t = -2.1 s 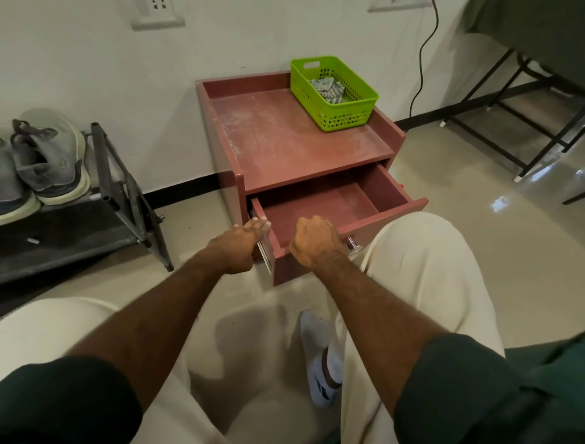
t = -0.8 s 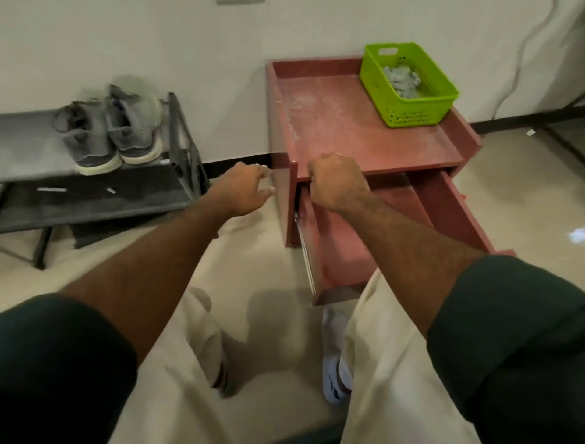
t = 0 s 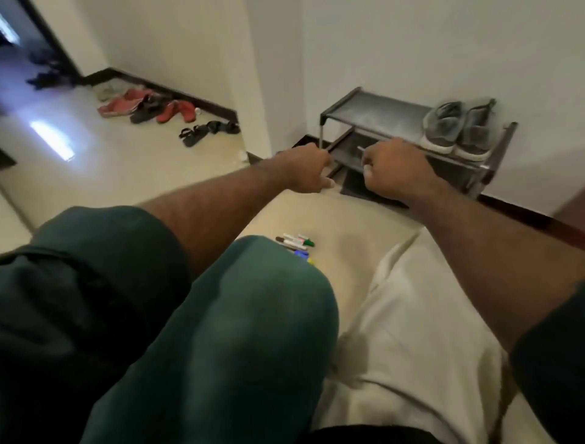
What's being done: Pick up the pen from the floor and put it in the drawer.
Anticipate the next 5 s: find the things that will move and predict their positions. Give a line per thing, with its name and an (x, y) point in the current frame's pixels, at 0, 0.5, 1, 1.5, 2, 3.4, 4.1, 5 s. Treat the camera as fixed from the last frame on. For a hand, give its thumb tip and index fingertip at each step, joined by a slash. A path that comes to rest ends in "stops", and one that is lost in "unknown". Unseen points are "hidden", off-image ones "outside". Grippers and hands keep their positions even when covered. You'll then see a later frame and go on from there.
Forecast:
white marker with black cap: hidden (280, 264) (280, 264) (280, 264) (278, 268) outside outside outside
pair of white batteries: hidden (295, 264) (295, 264) (295, 264) (289, 260) outside outside outside
left hand: (334, 182)/(328, 164) (287, 221)/(283, 214) (278, 257)/(274, 259) (278, 266)/(274, 277) (284, 271)/(272, 276) outside outside outside
right hand: (367, 170)/(365, 169) (326, 222)/(321, 221) (309, 253)/(307, 255) (298, 264)/(297, 258) (290, 259)/(291, 254) outside outside outside

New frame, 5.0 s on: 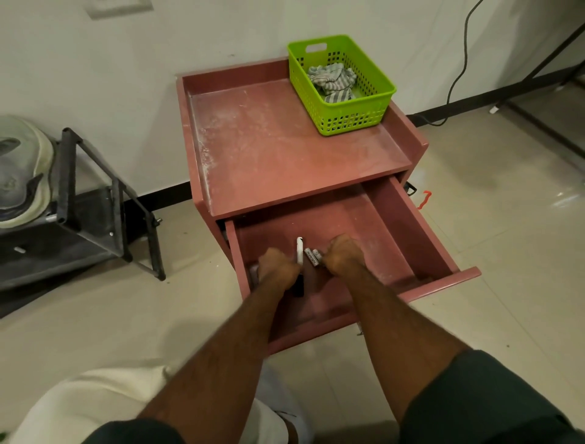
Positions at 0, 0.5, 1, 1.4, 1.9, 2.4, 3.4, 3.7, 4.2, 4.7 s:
black pen with teal cap: outside outside outside outside outside outside outside outside outside (273, 283)
thin blue ballpoint pen: outside outside outside outside outside outside outside outside (9, 251) (326, 263)
left hand: (302, 265)/(291, 268) (228, 221)/(222, 236) outside outside outside outside outside outside outside (278, 276)/(267, 272)
right hand: (315, 253)/(328, 254) (263, 218)/(257, 216) outside outside outside outside outside outside (34, 272)/(49, 276) (339, 281)/(346, 285)

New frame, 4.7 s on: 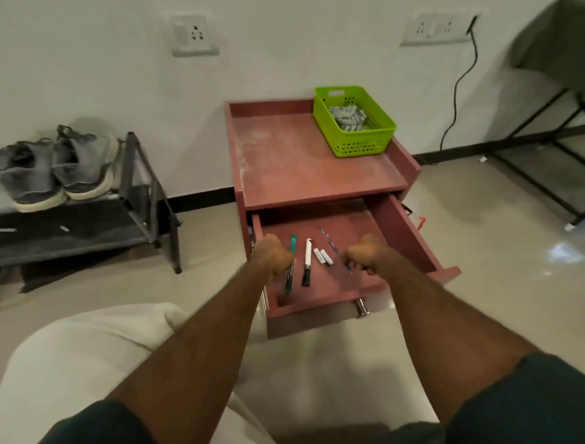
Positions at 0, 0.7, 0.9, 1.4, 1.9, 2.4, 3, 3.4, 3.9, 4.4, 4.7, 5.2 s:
black pen with teal cap: (291, 264) (302, 251) (302, 259) stops
blue and yellow glue stick: (5, 436) (5, 436) (5, 436) (5, 436) (5, 436) (5, 436) (5, 436) (4, 437) outside outside outside (19, 199)
left hand: (294, 259)/(285, 256) (300, 260)/(289, 260) (305, 238)/(294, 244) (176, 156)/(156, 175) outside outside outside outside outside outside outside outside
right hand: (345, 265)/(350, 270) (346, 262)/(358, 257) (343, 240)/(345, 243) (208, 152)/(205, 145) outside outside outside outside/(6, 425) outside/(6, 414) outside/(7, 384) outside (44, 214)/(62, 216)

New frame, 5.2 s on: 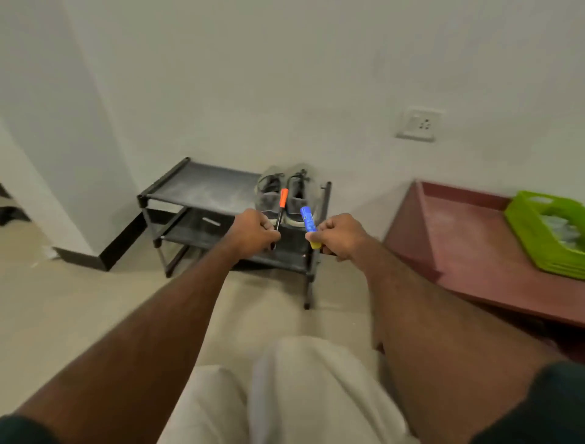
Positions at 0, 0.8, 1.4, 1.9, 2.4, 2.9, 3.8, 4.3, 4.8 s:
black pen with orange cap: (280, 215) (477, 345) (461, 352) hidden hidden hidden hidden hidden hidden
blue and yellow glue stick: (311, 227) (545, 390) (551, 398) (576, 394) stops
pair of white batteries: (148, 352) (148, 352) (148, 352) (148, 352) (148, 352) (148, 352) (148, 352) (140, 356) (140, 365)
left hand: (272, 238)/(271, 245) (476, 358)/(473, 357) (477, 359)/(460, 350) (429, 254)/(417, 260) (180, 245)/(168, 252) (108, 320)/(101, 328) (145, 374)/(140, 385) (154, 366)/(142, 378) (140, 368)/(136, 373)
right hand: (308, 239)/(315, 244) (537, 398)/(549, 407) (532, 376)/(534, 378) (453, 269)/(449, 257) (200, 248)/(196, 242) (156, 340)/(160, 332) (155, 346)/(143, 342) (143, 346)/(136, 343) (140, 364)/(138, 356)

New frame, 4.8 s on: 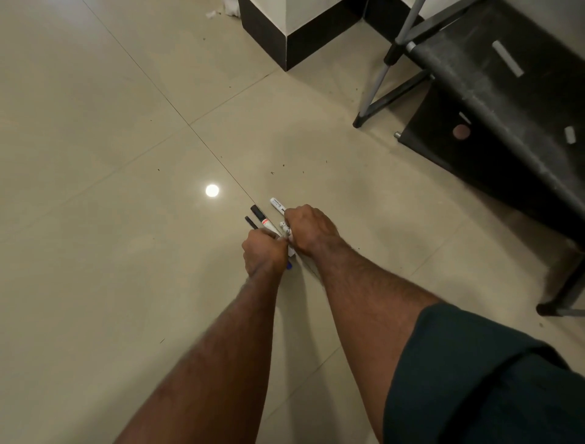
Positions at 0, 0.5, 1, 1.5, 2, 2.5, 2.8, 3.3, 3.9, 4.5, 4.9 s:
white marker with black cap and red band: (271, 228) (272, 230) (338, 174) hidden hidden hidden outside outside stops
pair of white batteries: (287, 229) (293, 225) (382, 203) outside hidden hidden outside outside stops
left hand: (286, 234)/(279, 237) (297, 242)/(273, 244) (347, 203)/(340, 212) outside unknown
right hand: (289, 230)/(290, 219) (290, 235)/(297, 223) (376, 215)/(387, 208) outside unknown

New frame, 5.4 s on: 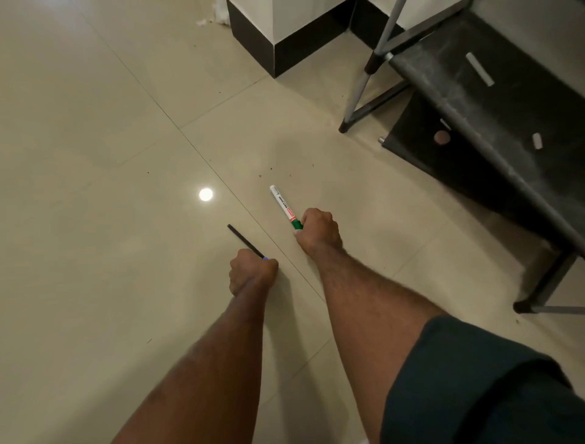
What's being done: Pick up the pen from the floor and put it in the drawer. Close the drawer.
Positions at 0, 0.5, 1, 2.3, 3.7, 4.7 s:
black pen with blue cap: (251, 246) (319, 189) hidden hidden hidden hidden
white marker with green cap: (287, 209) (352, 187) outside outside hidden hidden
left hand: (277, 261)/(258, 264) (320, 227)/(318, 234) outside outside unknown
right hand: (297, 233)/(304, 226) (360, 213)/(373, 211) outside outside unknown

